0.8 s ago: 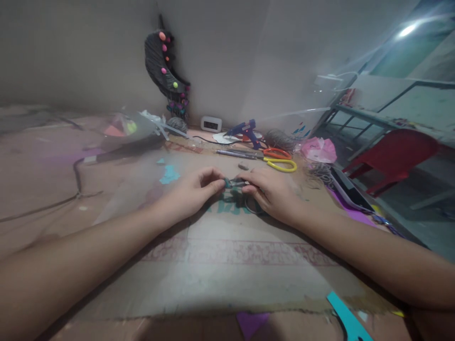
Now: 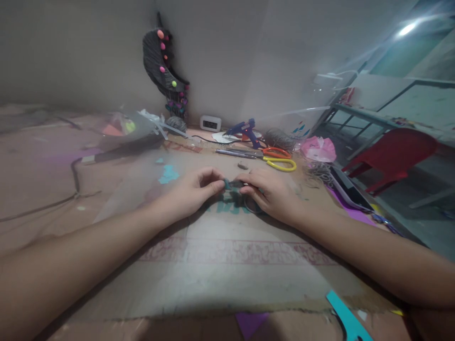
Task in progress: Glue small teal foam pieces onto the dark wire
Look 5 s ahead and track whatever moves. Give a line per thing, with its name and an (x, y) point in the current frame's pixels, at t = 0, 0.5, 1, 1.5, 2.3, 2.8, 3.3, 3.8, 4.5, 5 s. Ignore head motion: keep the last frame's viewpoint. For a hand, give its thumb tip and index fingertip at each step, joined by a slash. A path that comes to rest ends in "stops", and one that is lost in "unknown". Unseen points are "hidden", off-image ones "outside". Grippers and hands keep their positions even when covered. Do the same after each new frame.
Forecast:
small metal snips: (241, 184) (242, 184) (242, 179) (242, 178) (241, 183) (239, 184) (239, 184) (242, 178) (246, 167) (245, 170)
left hand: (227, 183)/(224, 186) (227, 183)/(224, 187) (229, 181)/(225, 189) (228, 184)/(224, 187) (227, 188)/(224, 188) (228, 188)/(225, 189) (227, 189)/(226, 189) (228, 187)/(226, 189) (217, 191)/(217, 197) (150, 168)/(145, 170)
right hand: (240, 190)/(236, 185) (240, 188)/(236, 184) (244, 182)/(240, 176) (244, 181)/(239, 176) (241, 186)/(238, 184) (240, 188)/(238, 186) (240, 188)/(238, 187) (243, 182)/(240, 178) (249, 171)/(241, 167) (246, 173)/(241, 169)

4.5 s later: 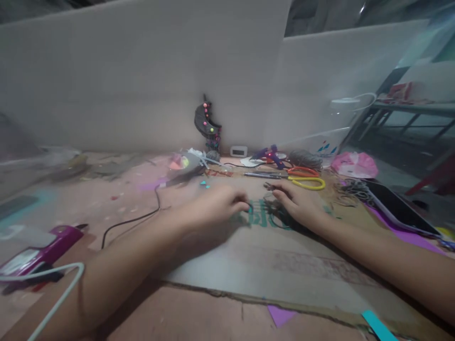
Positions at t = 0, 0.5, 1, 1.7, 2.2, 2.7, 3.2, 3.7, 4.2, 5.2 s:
small metal snips: (270, 188) (270, 190) (269, 191) (269, 191) (267, 193) (272, 185) (290, 186) (304, 190) stops
small teal foam piece: hidden hidden hidden hidden hidden hidden (249, 190) (258, 201) (261, 202) (265, 209)
thin dark wire: (277, 224) (277, 224) (277, 224) (277, 224) (277, 224) (277, 224) (277, 224) (274, 208) (271, 201) (271, 206)
left hand: (248, 207)/(248, 212) (199, 190)/(196, 192) unknown
right hand: (273, 191)/(267, 187) (272, 192)/(267, 189) (270, 194)/(265, 192) (269, 196)/(264, 193) (268, 197)/(264, 195) (273, 186)/(268, 185) (294, 185)/(286, 177) (268, 207)/(269, 204) (275, 190)/(274, 193) (277, 221)/(278, 219)

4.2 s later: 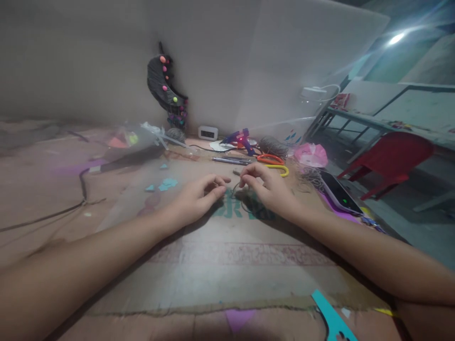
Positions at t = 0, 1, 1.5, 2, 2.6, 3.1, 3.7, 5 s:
small teal foam piece: (227, 190) (230, 198) hidden hidden (222, 184) (222, 185) (223, 185) (207, 170)
thin dark wire: (237, 189) (237, 195) (236, 192) (241, 199) (239, 200) (240, 205) (238, 204) (232, 205)
left hand: (226, 189)/(225, 196) (230, 196)/(228, 203) (231, 197)/(228, 202) (229, 191)/(225, 197) (224, 181)/(220, 188) (228, 188)/(225, 193) (224, 181)/(220, 188) (207, 167)/(205, 175)
right hand: (243, 177)/(241, 180) (242, 209)/(244, 207) (239, 183)/(241, 185) (241, 177)/(233, 168) (252, 169)/(244, 169) (241, 179)/(237, 171) (241, 186)/(241, 191) (315, 157)/(312, 160)

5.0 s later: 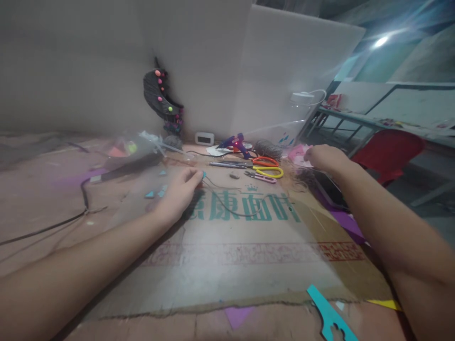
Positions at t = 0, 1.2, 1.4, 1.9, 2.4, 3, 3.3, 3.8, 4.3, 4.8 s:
small teal foam piece: (204, 174) (211, 180) (214, 182) (222, 187) (226, 191) (220, 193) (224, 200) (219, 199) (214, 197) (198, 183)
thin dark wire: (229, 207) (229, 207) (230, 206) (225, 204) (226, 204) (228, 205) (228, 204) (228, 203) (223, 196) (217, 194)
left hand: (204, 172)/(202, 180) (211, 177)/(209, 182) (224, 190)/(225, 194) (222, 186)/(221, 192) (223, 188)/(220, 198) (219, 190)/(223, 187) (221, 196)/(228, 200) (227, 195)/(230, 193) (219, 185)/(219, 189) (201, 170)/(201, 175)
right hand: (308, 157)/(306, 160) (240, 178)/(243, 183) (242, 177)/(251, 183) (232, 190)/(234, 178) (229, 197)/(232, 196) (230, 194)/(230, 196) (231, 192)/(229, 191) (228, 196)/(228, 186) (228, 196)/(227, 188) (231, 192)/(229, 189)

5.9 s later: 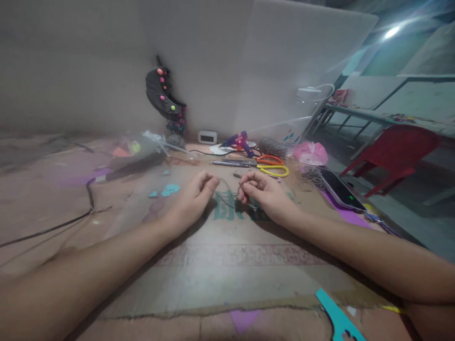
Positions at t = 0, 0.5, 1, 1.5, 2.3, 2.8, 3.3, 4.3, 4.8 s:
thin dark wire: (227, 193) (233, 197) (233, 198) (228, 192) (231, 197) (219, 186) (231, 197) (222, 191) (227, 194)
left hand: (217, 178)/(216, 186) (230, 193)/(234, 197) (232, 196)/(239, 195) (226, 189)/(226, 195) (231, 198)/(237, 187) (235, 210)/(245, 198) (222, 191)/(235, 190) (217, 208)/(214, 209) (230, 194)/(230, 184)
right hand: (239, 185)/(243, 185) (235, 189)/(234, 184) (238, 187)/(236, 179) (236, 190)/(233, 184) (234, 198)/(227, 180) (241, 202)/(225, 183) (235, 190)/(232, 190) (234, 191)/(232, 185) (232, 195)/(231, 184)

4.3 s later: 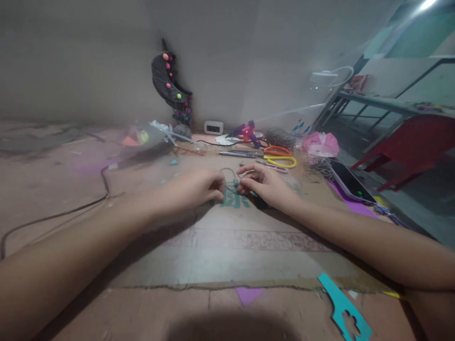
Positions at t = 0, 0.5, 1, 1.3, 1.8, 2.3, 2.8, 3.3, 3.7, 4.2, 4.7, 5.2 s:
small teal foam piece: hidden (236, 182) (237, 181) (248, 164) (270, 143) (241, 170) (239, 172) (239, 171) (238, 173) (229, 178) (224, 174) (225, 175)
thin dark wire: (229, 180) (233, 183) (231, 173) (236, 172) (265, 172) (242, 186) (241, 187) (241, 186) (239, 188) (236, 189) (250, 189) (250, 191)
left hand: (224, 196)/(221, 197) (237, 183)/(237, 174) (224, 170)/(227, 167) (220, 178)/(222, 168) (220, 182)/(225, 173) unknown
right hand: (240, 180)/(239, 175) (238, 184)/(238, 173) (241, 181)/(240, 172) (251, 163)/(252, 157) (272, 148)/(275, 139) (242, 171)/(244, 165) (242, 171)/(243, 164) (242, 171)/(243, 164) (242, 173)/(241, 166) (240, 185)/(234, 180) (280, 138)/(279, 141) (262, 142)/(259, 140)

